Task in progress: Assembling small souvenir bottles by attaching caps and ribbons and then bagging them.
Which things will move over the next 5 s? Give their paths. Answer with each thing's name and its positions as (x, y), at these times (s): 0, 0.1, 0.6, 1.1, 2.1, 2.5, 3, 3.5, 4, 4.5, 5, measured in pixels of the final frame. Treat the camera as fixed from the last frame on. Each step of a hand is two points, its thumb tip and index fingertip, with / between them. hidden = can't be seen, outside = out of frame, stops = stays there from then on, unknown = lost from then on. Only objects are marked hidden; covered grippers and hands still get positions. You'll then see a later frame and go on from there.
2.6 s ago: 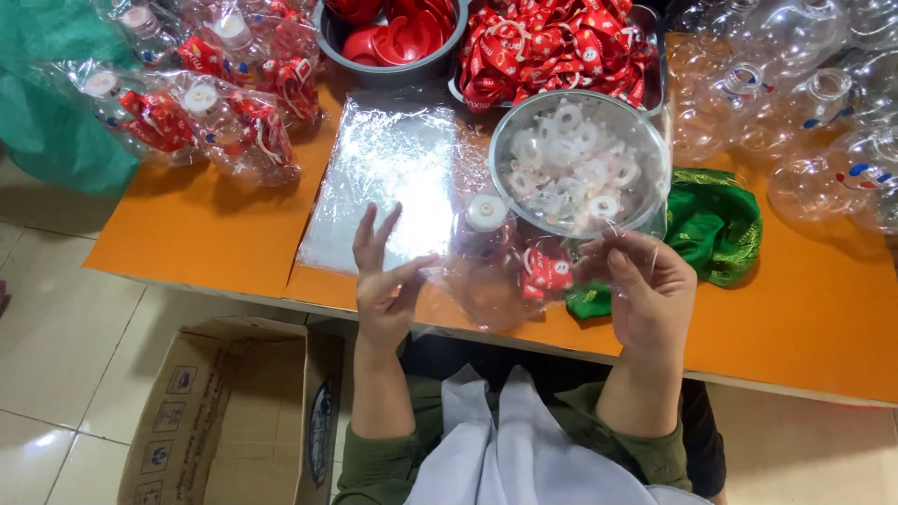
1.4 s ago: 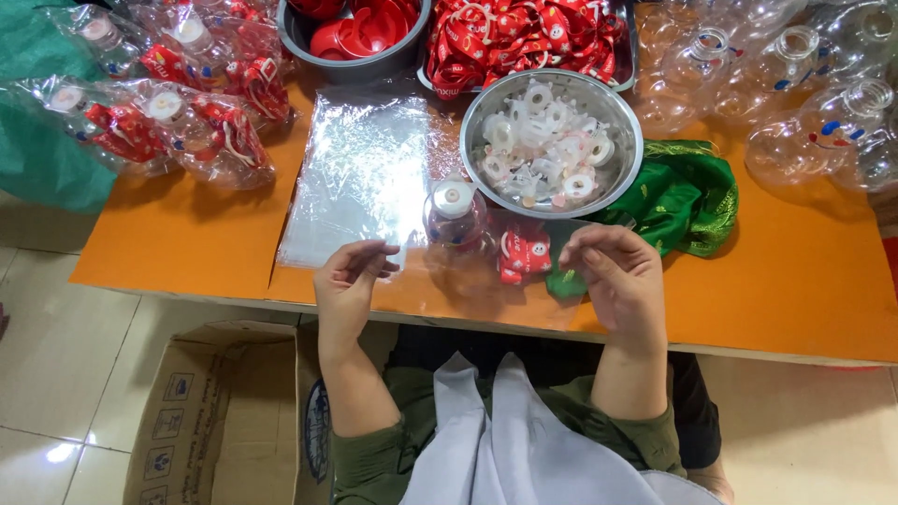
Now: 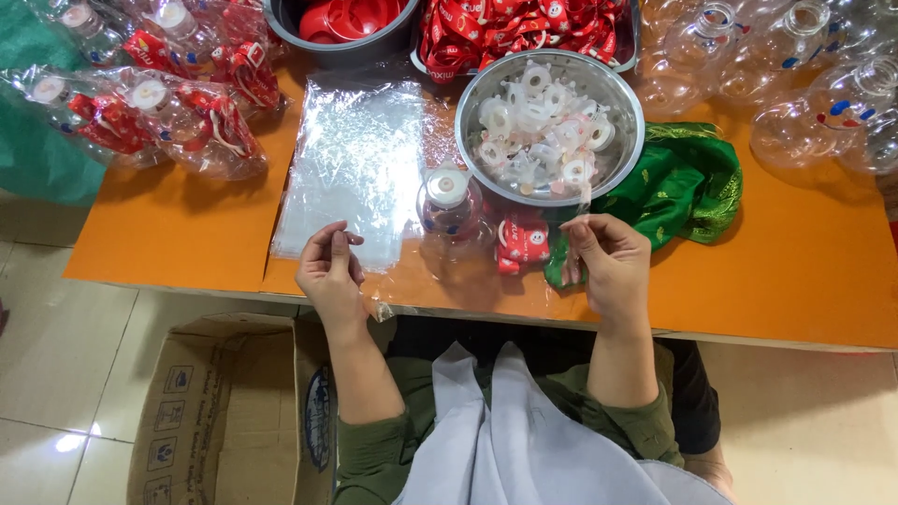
clear plastic bag: (466, 241) (465, 239) (476, 232) (451, 219) (373, 204) (368, 196) (427, 198) (433, 191) (417, 184) (397, 178) (401, 184)
clear snowman bottle with white cap: (453, 224) (453, 224) (453, 224) (453, 224) (447, 233) (465, 240) (557, 217) (541, 211) (534, 214) (540, 219) (546, 218)
left hand: (338, 231)/(343, 226) (343, 229)/(348, 224) (461, 288)/(453, 262) (496, 299)/(488, 293) (330, 271)/(325, 272) (322, 265)/(319, 255) (417, 256)/(402, 211) (424, 247)/(405, 199) (448, 242)/(444, 189) (464, 259)/(462, 211) (528, 300)/(551, 276)
right hand: (576, 222)/(566, 228) (579, 221)/(572, 225) (550, 231)/(546, 235) (539, 237)/(540, 242) (426, 278)/(444, 194) (457, 281)/(477, 198) (617, 218)/(579, 181) (592, 226)/(563, 184) (556, 232)/(583, 182) (540, 247)/(599, 191) (540, 237)/(605, 200)

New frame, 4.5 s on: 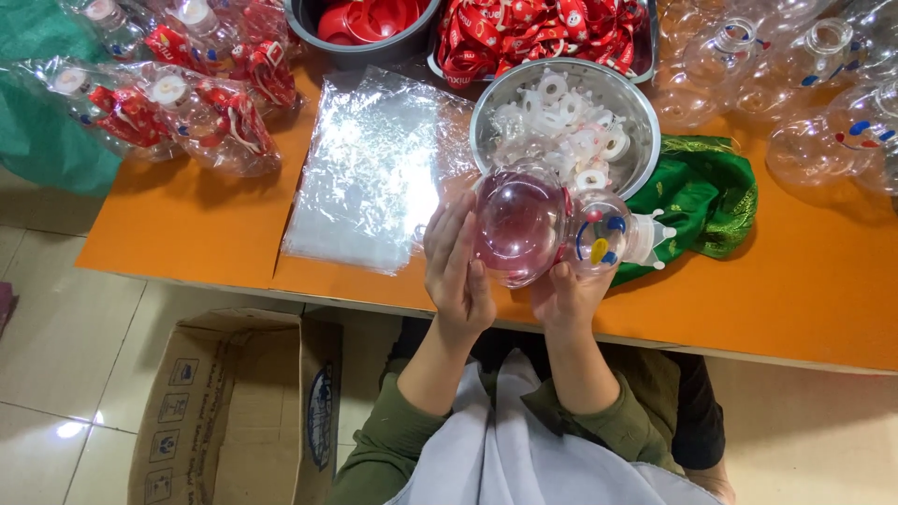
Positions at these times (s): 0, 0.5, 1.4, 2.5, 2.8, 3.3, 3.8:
clear plastic bag: (414, 182) (417, 188) (458, 172) (461, 190) (498, 211) (507, 212) (506, 214)
clear snowman bottle with white cap: (554, 229) (562, 228) (547, 235) (470, 204) (480, 197) stops
left hand: (478, 266)/(478, 218) (541, 310)/(565, 286) (457, 254)/(483, 191) (509, 234)/(480, 210) (549, 275)/(527, 236) (449, 218)/(461, 192) (416, 224)/(449, 196)
right hand: (554, 256)/(615, 202) (554, 246)/(621, 212) (521, 250)/(594, 213) (511, 249)/(529, 229) (526, 273)/(547, 227) (511, 247)/(546, 226) (513, 240)/(547, 226)

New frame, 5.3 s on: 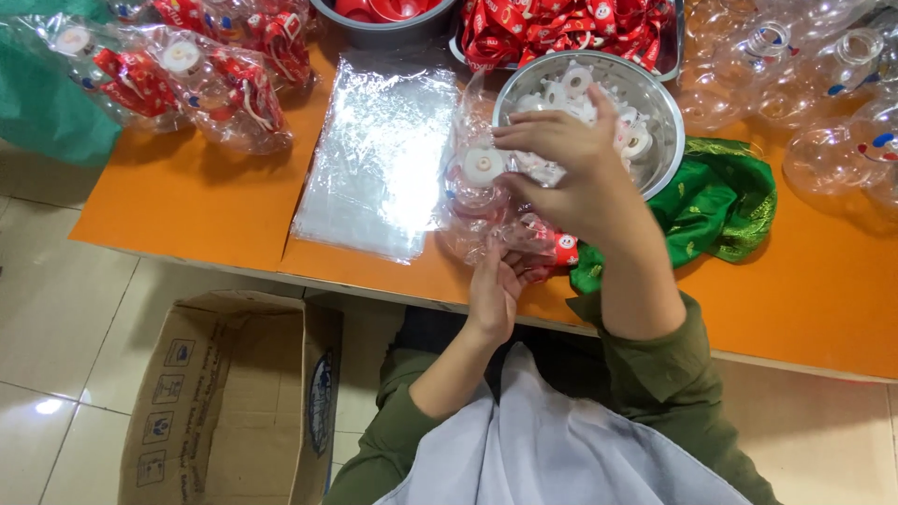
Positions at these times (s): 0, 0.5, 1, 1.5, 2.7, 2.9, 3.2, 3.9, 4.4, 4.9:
folded red printed ribbon: (550, 248) (548, 239) (547, 234) (555, 248) (525, 272) (517, 275) (565, 246) (509, 181) (502, 176) (507, 190)
left hand: (490, 239)/(536, 236) (544, 271)/(549, 266) (540, 262)/(534, 243) (544, 269)/(533, 251) (518, 271)/(511, 270) (500, 269)/(497, 268) (487, 285)/(482, 244) (519, 207)/(520, 210) (524, 206)/(525, 211) (524, 205)/(528, 214)
right hand: (500, 187)/(494, 152) (575, 249)/(578, 237) (548, 243)/(565, 225) (563, 252)/(576, 242) (542, 296)/(554, 275) (519, 310)/(532, 274) (573, 280)/(598, 246) (541, 195)/(524, 200) (519, 190)/(524, 192) (531, 207)/(521, 216)

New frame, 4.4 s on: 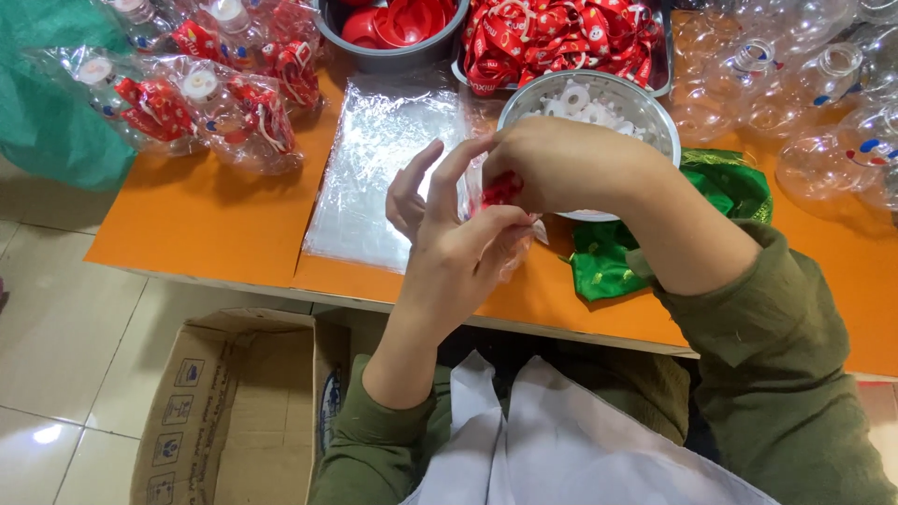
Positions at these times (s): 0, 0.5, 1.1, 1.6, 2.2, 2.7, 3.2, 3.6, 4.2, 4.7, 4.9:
clear plastic bag: (488, 196) (491, 196) (494, 195) (492, 197) (496, 200) (498, 201) (500, 211) (503, 209) (503, 209) (504, 226) (504, 229)
clear snowman bottle with white cap: (480, 208) (480, 208) (480, 208) (480, 208) (480, 208) (480, 208) (480, 208) (480, 208) (486, 216) (482, 233) (484, 234)
folded red printed ribbon: (502, 189) (507, 202) (507, 201) hidden hidden hidden hidden (529, 248) stops
left hand: (524, 216)/(525, 220) (524, 215)/(528, 223) (528, 217)/(530, 224) (534, 218)/(532, 227) (534, 228)/(533, 230) (535, 226)/(536, 229) (550, 233)/(552, 240) (535, 218)/(531, 226) (565, 230)/(553, 229) (464, 204)/(440, 133) (479, 186)/(483, 166)
right hand: (518, 202)/(524, 204) (531, 217)/(521, 226) (526, 220)/(520, 223) (537, 230)/(545, 236) (523, 236)/(533, 239) (522, 233)/(511, 248) (526, 235)/(525, 250) (566, 265)/(530, 221) (539, 236)/(529, 226) (575, 244)/(581, 237) (577, 251)/(578, 167)

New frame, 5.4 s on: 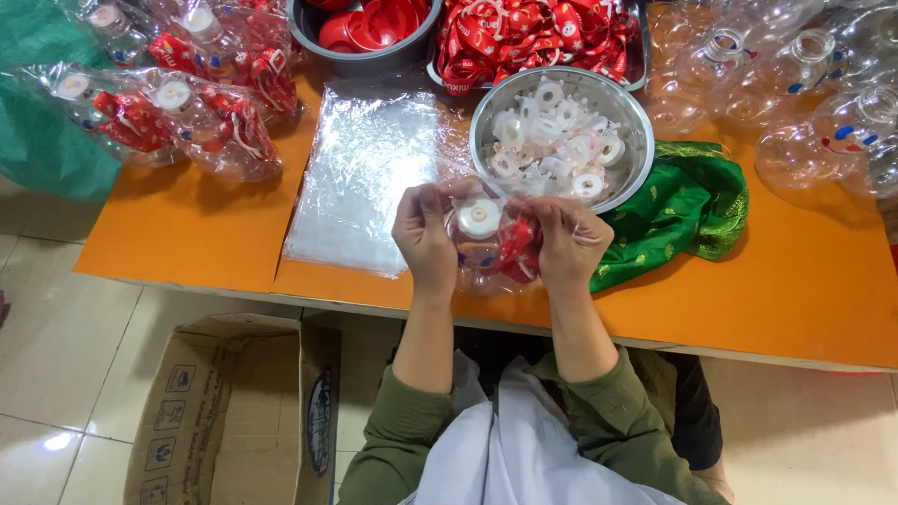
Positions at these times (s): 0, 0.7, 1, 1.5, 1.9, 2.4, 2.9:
clear plastic bag: (494, 238) (506, 256) (509, 263) (517, 268) (523, 270) stops
clear snowman bottle with white cap: (480, 244) (491, 262) (495, 268) (499, 275) stops
folded red printed ribbon: (519, 248) (536, 266) (539, 273) (548, 277) (550, 280) stops
left hand: (428, 191)/(454, 197) (429, 215)/(465, 220) (443, 227)/(467, 233) (446, 225)/(465, 238) (475, 232)/(474, 243) (454, 227)/(462, 262) (445, 228)/(455, 258)
right hand: (541, 199)/(532, 209) (561, 237)/(558, 205) (566, 240)/(560, 239) (596, 228)/(582, 244) (602, 221)/(585, 244) (625, 231)/(588, 263) (629, 232)/(602, 220)

